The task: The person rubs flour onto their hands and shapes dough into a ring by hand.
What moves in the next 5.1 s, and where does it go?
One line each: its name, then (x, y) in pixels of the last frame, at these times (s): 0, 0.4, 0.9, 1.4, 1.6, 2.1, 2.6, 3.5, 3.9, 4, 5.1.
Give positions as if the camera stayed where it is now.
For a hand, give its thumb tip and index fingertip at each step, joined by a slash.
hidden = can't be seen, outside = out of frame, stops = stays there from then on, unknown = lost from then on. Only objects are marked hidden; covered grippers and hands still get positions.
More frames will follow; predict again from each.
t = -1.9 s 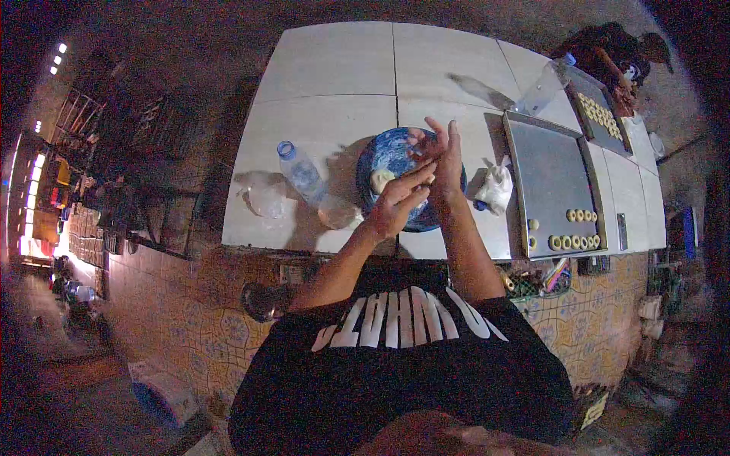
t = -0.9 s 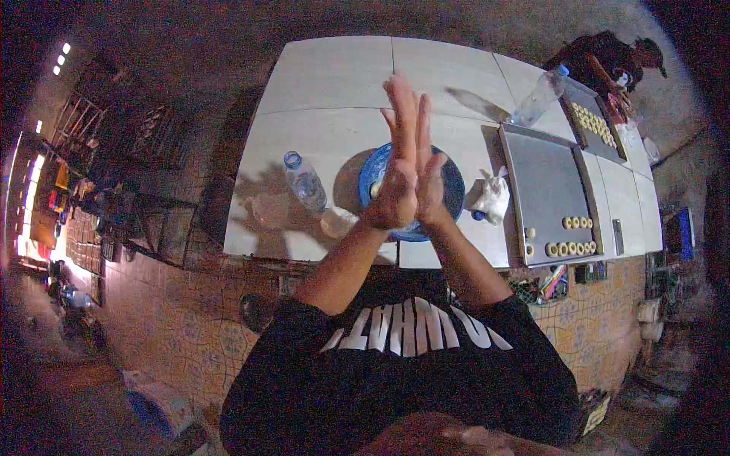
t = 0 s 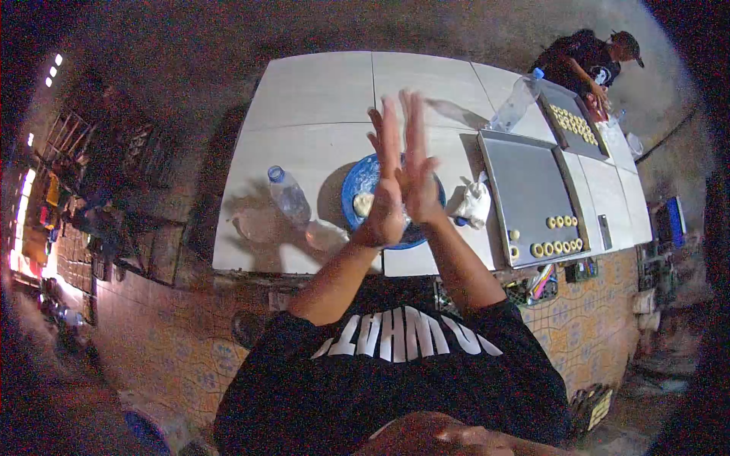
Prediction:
left hand: (385, 192)/(380, 102) (300, 173)/(343, 103) (338, 167)/(364, 130) (279, 162)/(309, 109) (276, 171)/(316, 115) (293, 170)/(321, 110) (292, 152)/(327, 113) (276, 169)/(312, 120) (270, 168)/(298, 115) (282, 163)/(304, 115) (312, 174)/(318, 129)
right hand: (438, 168)/(421, 98) (403, 195)/(383, 123) (336, 202)/(328, 100) (314, 251)/(291, 161) (326, 201)/(318, 112) (308, 209)/(292, 106) (343, 263)/(302, 191) (324, 212)/(308, 130) (325, 212)/(309, 136) (307, 247)/(286, 159) (302, 203)/(307, 112)

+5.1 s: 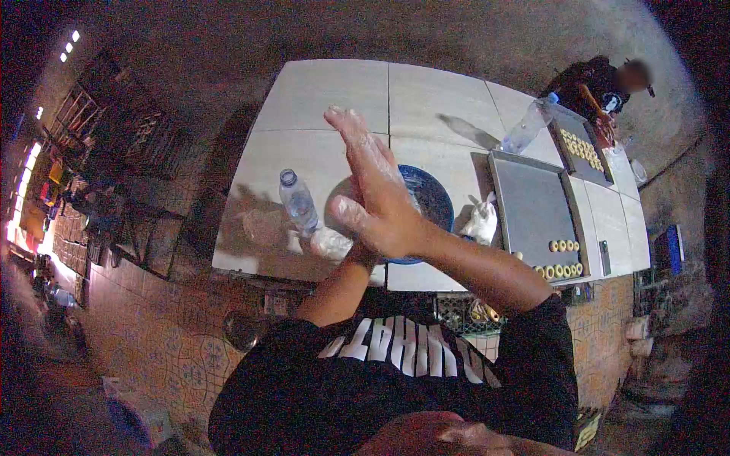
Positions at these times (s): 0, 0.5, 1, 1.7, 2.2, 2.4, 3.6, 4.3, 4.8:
left hand: (330, 182)/(338, 135) (309, 182)/(324, 127) (321, 163)/(310, 118) (339, 148)/(307, 107) (308, 163)/(329, 120) (290, 153)/(313, 113) (296, 151)/(327, 116) (297, 152)/(325, 120) (324, 151)/(354, 121)
right hand: (322, 211)/(334, 116) (355, 146)/(370, 111) (361, 165)/(349, 126) (376, 132)/(346, 120) (315, 177)/(303, 103) (312, 217)/(292, 150) (298, 226)/(282, 162) (312, 221)/(295, 164) (322, 178)/(322, 128)

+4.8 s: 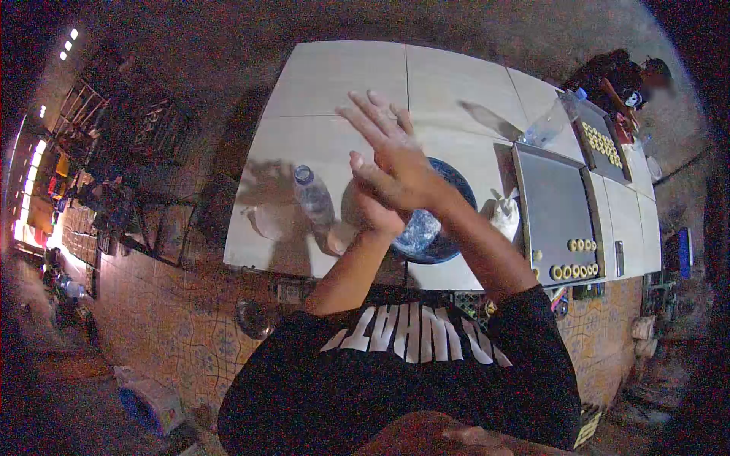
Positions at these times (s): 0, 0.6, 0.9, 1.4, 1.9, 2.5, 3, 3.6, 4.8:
small dough piece: hidden hidden hidden hidden (408, 194) (398, 189) stops
left hand: (345, 149)/(378, 115) (341, 152)/(357, 108) (326, 155)/(364, 115) (354, 152)/(386, 117) (449, 187)/(440, 143) (369, 148)/(402, 123) unknown
right hand: (345, 184)/(343, 125) (344, 234)/(335, 164) (363, 186)/(368, 129) (362, 224)/(364, 157) (415, 152)/(411, 107) (407, 218)/(405, 184) (403, 219)/(401, 188) (399, 216)/(397, 189) (396, 217)/(396, 191)

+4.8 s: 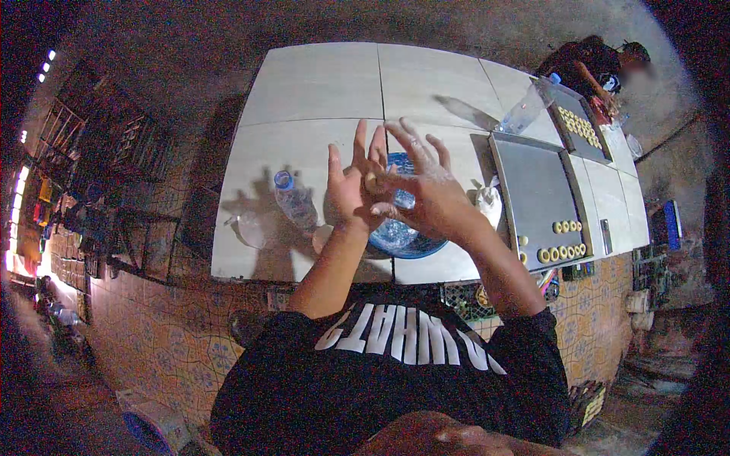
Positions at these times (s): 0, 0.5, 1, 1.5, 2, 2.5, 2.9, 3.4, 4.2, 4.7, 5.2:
small dough piece: (375, 181) (381, 187) (387, 186) (377, 180) (377, 184) (373, 184) (375, 182) (388, 172) (377, 197) stops
left hand: (327, 146)/(365, 123) (332, 147)/(372, 123) (332, 147)/(372, 124) (325, 146)/(366, 122) (331, 142)/(380, 118) (323, 146)/(358, 103) (322, 142)/(371, 116) (336, 137)/(378, 116) (322, 144)/(373, 118) stops
right hand: (378, 213)/(376, 187) (382, 210)/(378, 181) (383, 212)/(384, 184) (376, 213)/(377, 185) (393, 200)/(375, 183) (376, 223)/(379, 196) (378, 221)/(380, 188) (380, 202)/(383, 162) (373, 226)/(375, 190) (372, 223)/(378, 180) (365, 226)/(376, 188)

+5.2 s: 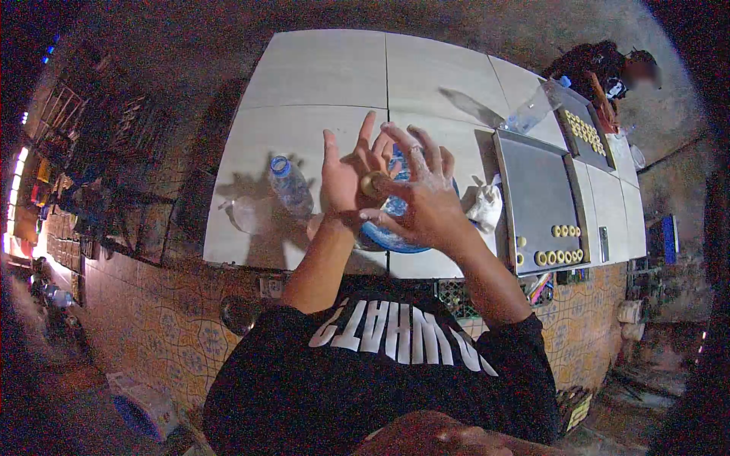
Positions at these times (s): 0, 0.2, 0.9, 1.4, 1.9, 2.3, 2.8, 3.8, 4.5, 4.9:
small dough piece: (374, 184) (369, 176) (372, 178) (369, 178) (406, 145) (408, 160) (402, 157) (390, 163) (410, 163) (380, 186)
left hand: (321, 132)/(376, 113) (322, 129)/(378, 109) (325, 126)/(379, 110) (324, 126)/(382, 110) (369, 136)/(399, 138) (397, 155)/(408, 148) (402, 156)/(409, 143) (357, 136)/(401, 134) (390, 152)/(406, 157) (359, 140)/(402, 138)
right hand: (362, 219)/(375, 179) (358, 221)/(367, 179) (375, 202)/(377, 169) (361, 218)/(372, 174) (412, 159)/(403, 144) (423, 156)/(404, 155) (406, 179)/(407, 161) (396, 192)/(399, 163) (422, 167)/(423, 157) (399, 190)/(398, 177)

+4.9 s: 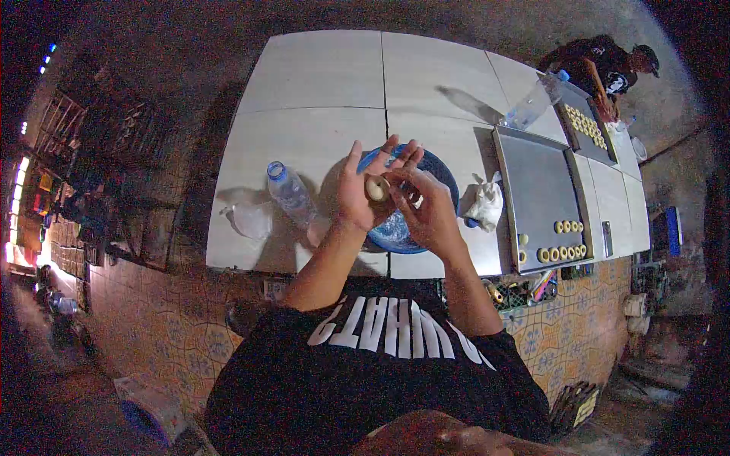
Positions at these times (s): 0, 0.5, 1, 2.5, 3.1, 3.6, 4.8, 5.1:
small dough piece: (376, 188) (371, 183) (370, 183) (362, 157) (347, 166) (351, 171) (355, 192) (348, 201)
left hand: (354, 142)/(397, 139) (344, 139)/(388, 134) (329, 135)/(371, 128) (336, 130)/(378, 128) (322, 132)/(363, 126) (322, 129)/(363, 117) (322, 156)/(361, 141) (323, 182)/(360, 154)
right hand: (396, 192)/(394, 179) (377, 206)/(379, 179) (374, 208)/(374, 185) (364, 202)/(364, 165) (347, 218)/(352, 176) (347, 225)/(353, 181) (383, 208)/(382, 188) (356, 234)/(358, 203)

